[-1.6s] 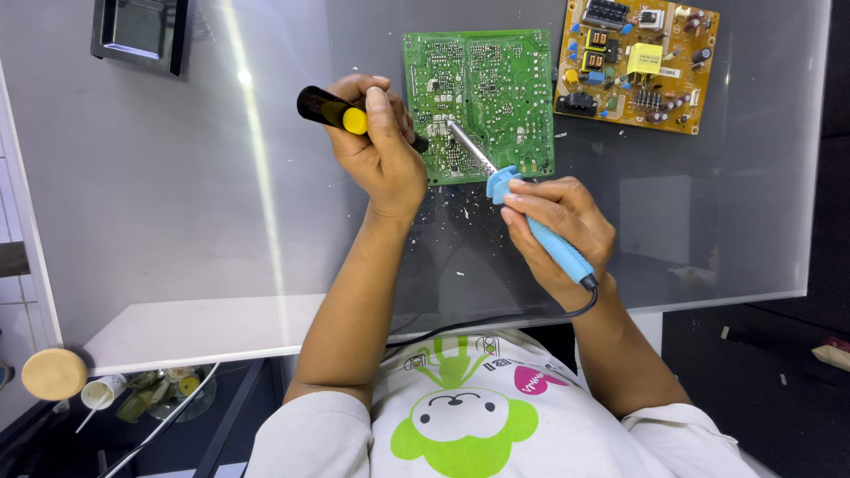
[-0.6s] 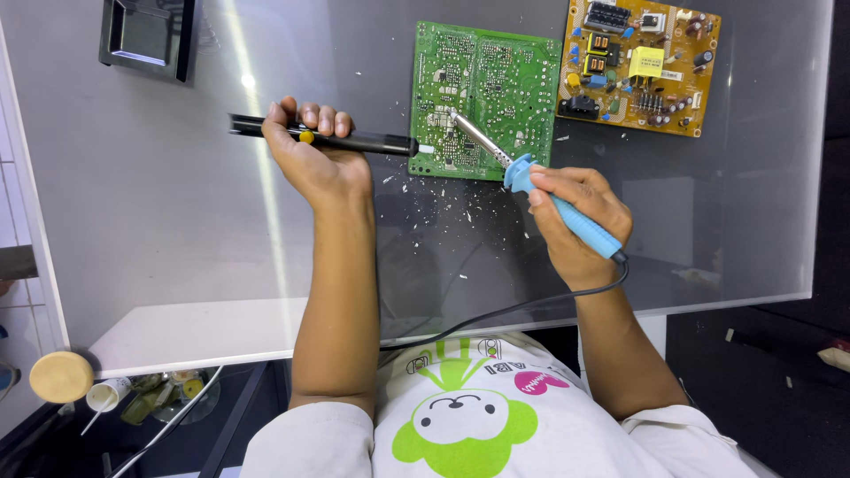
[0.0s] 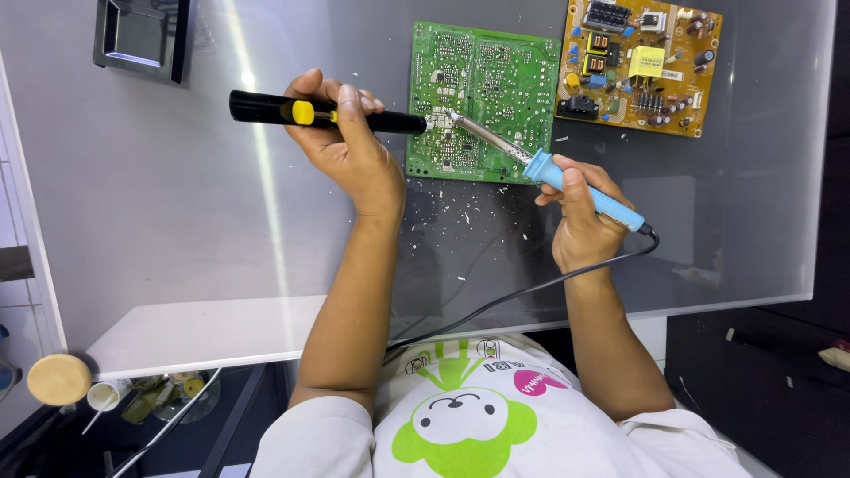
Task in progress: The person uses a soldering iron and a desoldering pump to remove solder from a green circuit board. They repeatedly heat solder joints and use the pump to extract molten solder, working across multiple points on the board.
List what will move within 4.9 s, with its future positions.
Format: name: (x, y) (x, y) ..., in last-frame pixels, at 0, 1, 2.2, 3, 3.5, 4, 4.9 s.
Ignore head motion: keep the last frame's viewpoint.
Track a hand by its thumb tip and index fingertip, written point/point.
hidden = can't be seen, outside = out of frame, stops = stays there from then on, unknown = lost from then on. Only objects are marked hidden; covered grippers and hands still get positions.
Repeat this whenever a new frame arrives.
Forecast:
black and yellow desoldering pump: (329, 114) (347, 92) (325, 127) (329, 127) (335, 126) (350, 127) (357, 87)
blue-handled soldering iron: (550, 173) (565, 176) (560, 173) (560, 173) (569, 160) (541, 188) (518, 208)
left hand: (342, 95)/(318, 81) (330, 72)/(354, 58) (297, 105)/(319, 98) (313, 102)/(328, 96) (330, 100)/(334, 94) (378, 122)/(344, 97) (382, 67)/(324, 38)
right hand: (572, 171)/(560, 161) (592, 175)/(584, 170) (583, 173)/(573, 167) (584, 171)/(572, 166) (575, 153)/(571, 148) (541, 194)/(544, 188) (512, 224)/(515, 220)

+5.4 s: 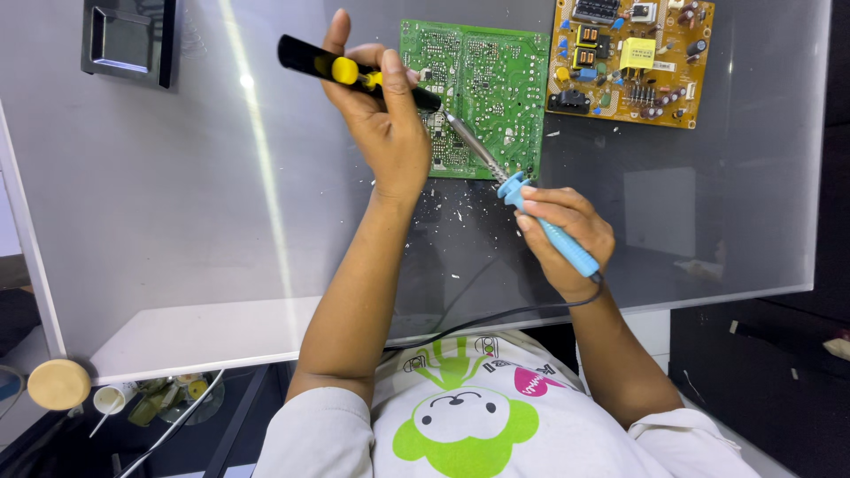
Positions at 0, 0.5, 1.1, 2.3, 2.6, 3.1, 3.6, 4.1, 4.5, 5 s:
black and yellow desoldering pump: (361, 77) (325, 114) (294, 128) (307, 129) (308, 130) (311, 130) (312, 127) stops
blue-handled soldering iron: (522, 198) (603, 168) (571, 150) (547, 131) (547, 134) (548, 127) (542, 126) (540, 126) (541, 121) (537, 137)
left hand: (388, 60)/(338, 24) (220, 147)/(346, 124) (253, 110)/(269, 89) (303, 103)/(316, 107) (305, 104)/(316, 109) (311, 105)/(320, 108) (320, 103)/(325, 106) (322, 100)/(325, 103) stops
right hand: (522, 215)/(528, 208) (625, 186)/(637, 172) (616, 140)/(609, 143) (587, 119)/(584, 124) (587, 120)/(585, 126) (560, 108)/(563, 112) (542, 105)/(554, 110) (534, 106)/(545, 108) (538, 93)/(556, 110) (525, 120)/(535, 119)

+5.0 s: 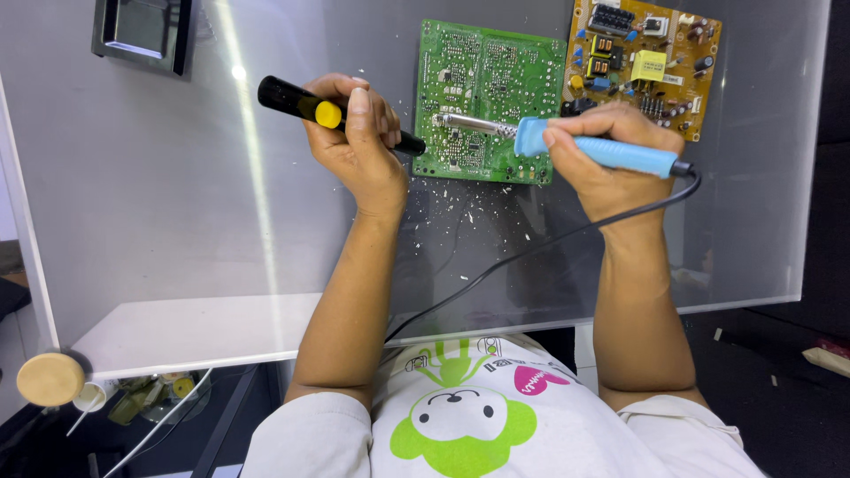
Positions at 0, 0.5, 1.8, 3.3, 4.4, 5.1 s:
black and yellow desoldering pump: (341, 118) (331, 94) (390, 79) (344, 127) (368, 129) (362, 119)
blue-handled soldering iron: (560, 142) (553, 165) (570, 175) (557, 173) (538, 185) (548, 171)
left hand: (356, 94)/(356, 95) (351, 77)/(324, 55) (421, 71)/(392, 26) (363, 109)/(338, 93) (397, 112)/(373, 91) (392, 107)/(361, 82)
right hand: (550, 125)/(560, 124) (543, 163)/(556, 158) (568, 184)/(581, 174) (570, 178)/(578, 171) (539, 190)/(551, 189) (554, 173)/(564, 171)

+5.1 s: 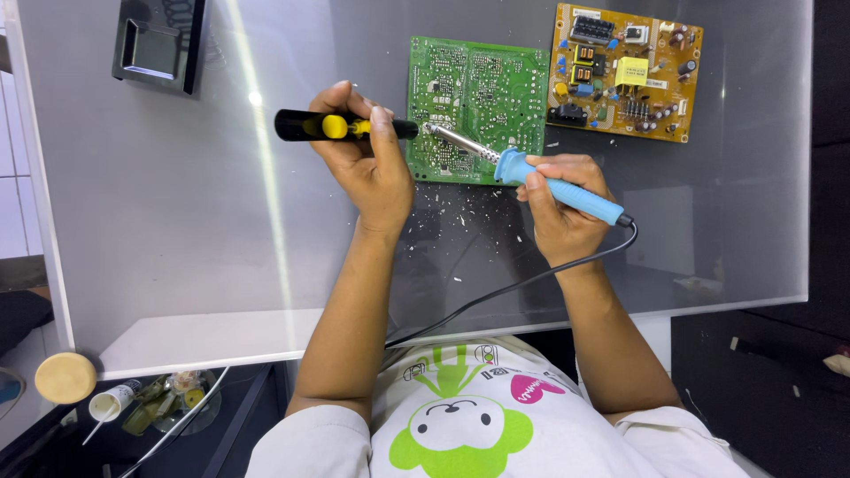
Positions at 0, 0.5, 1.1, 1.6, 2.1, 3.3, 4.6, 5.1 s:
black and yellow desoldering pump: (348, 127) (351, 114) (368, 107) (372, 96) (347, 104) (322, 126) (320, 123) (335, 113)
blue-handled soldering iron: (527, 173) (531, 170) (551, 179) (547, 176) (548, 176) (538, 173) (531, 134) (535, 142)
left hand: (375, 116)/(346, 94) (375, 104)/(344, 78) (398, 98)/(370, 65) (400, 90)/(373, 53) (369, 90)/(337, 62) (291, 116)/(314, 102) (335, 111)/(285, 85) (354, 99)/(302, 71)
right hand: (533, 174)/(542, 172) (538, 173)/(549, 172) (565, 185)/(576, 183) (561, 183)/(569, 179) (559, 181)/(568, 178) (554, 173)/(557, 175) (522, 137)/(529, 124) (528, 148)/(537, 137)

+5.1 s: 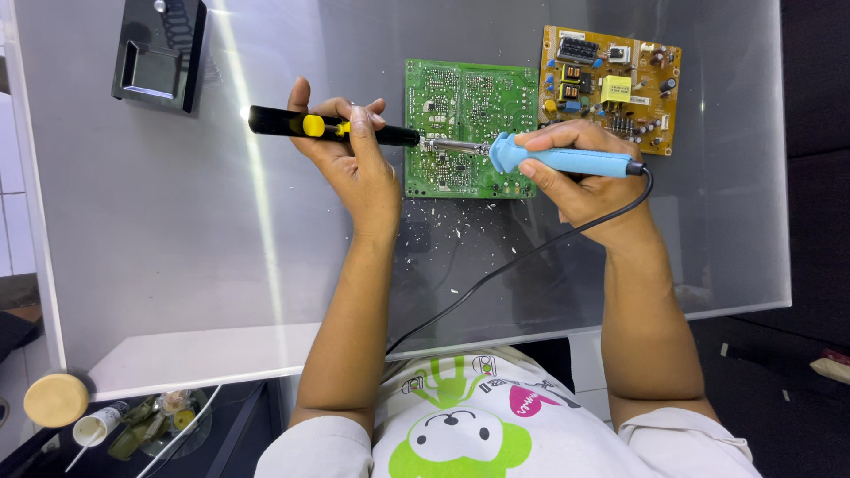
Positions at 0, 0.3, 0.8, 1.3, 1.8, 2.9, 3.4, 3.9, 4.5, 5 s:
black and yellow desoldering pump: (335, 129) (340, 126) (360, 117) (322, 165) (293, 169) (313, 149) (325, 141) (332, 136) stops
blue-handled soldering iron: (530, 155) (533, 159) (545, 162) (554, 184) (536, 191) (524, 191) (521, 189) (510, 165) (508, 132) (512, 143)
left hand: (353, 115)/(302, 88) (362, 112)/(311, 84) (383, 105)/(345, 71) (222, 175)/(336, 185) (246, 157)/(248, 120) (305, 138)/(299, 117) (325, 129)/(315, 106) (344, 121)/(326, 101) (345, 125)/(328, 101) (349, 129)/(329, 104)
right hand: (522, 161)/(531, 150) (525, 168)/(533, 156) (558, 165)/(562, 156) (569, 191)/(575, 185) (544, 199)/(551, 192) (534, 201)/(540, 193) (520, 194)/(531, 190) (499, 162)/(510, 152) (491, 120)/(502, 124) (501, 131)/(515, 135)

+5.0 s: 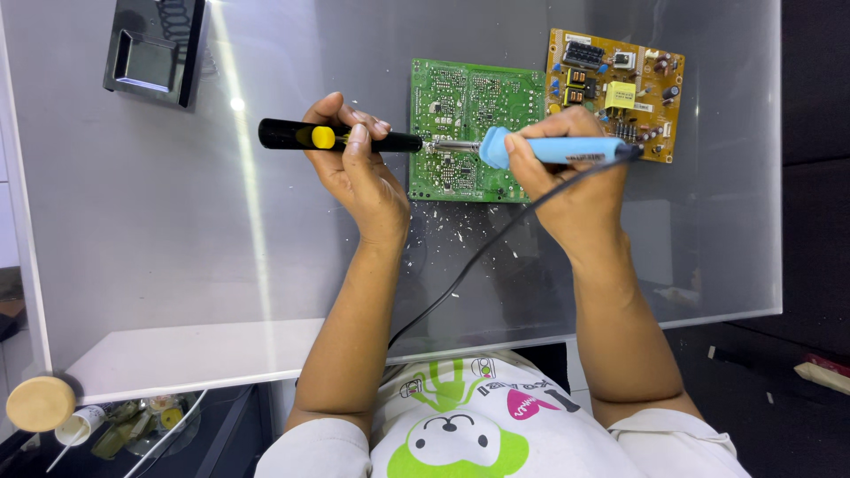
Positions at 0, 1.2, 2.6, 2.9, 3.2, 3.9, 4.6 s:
black and yellow desoldering pump: (341, 138) (353, 129) (326, 158) (309, 148) (327, 137) (358, 142) (364, 144)
blue-handled soldering iron: (523, 150) (546, 153) (548, 179) (581, 160) (582, 153) (545, 156) (543, 162)
left hand: (356, 131)/(337, 104) (373, 121)/(351, 94) (240, 149)/(348, 170) (281, 126)/(277, 93) (297, 121)/(310, 97) (378, 129)/(362, 109) (394, 126)/(368, 107)
right hand: (512, 137)/(526, 142) (565, 148)/(570, 149) (567, 180)/(567, 179) (619, 165)/(610, 161) (630, 147)/(614, 147) (582, 142)/(570, 147) (569, 155)/(571, 154)

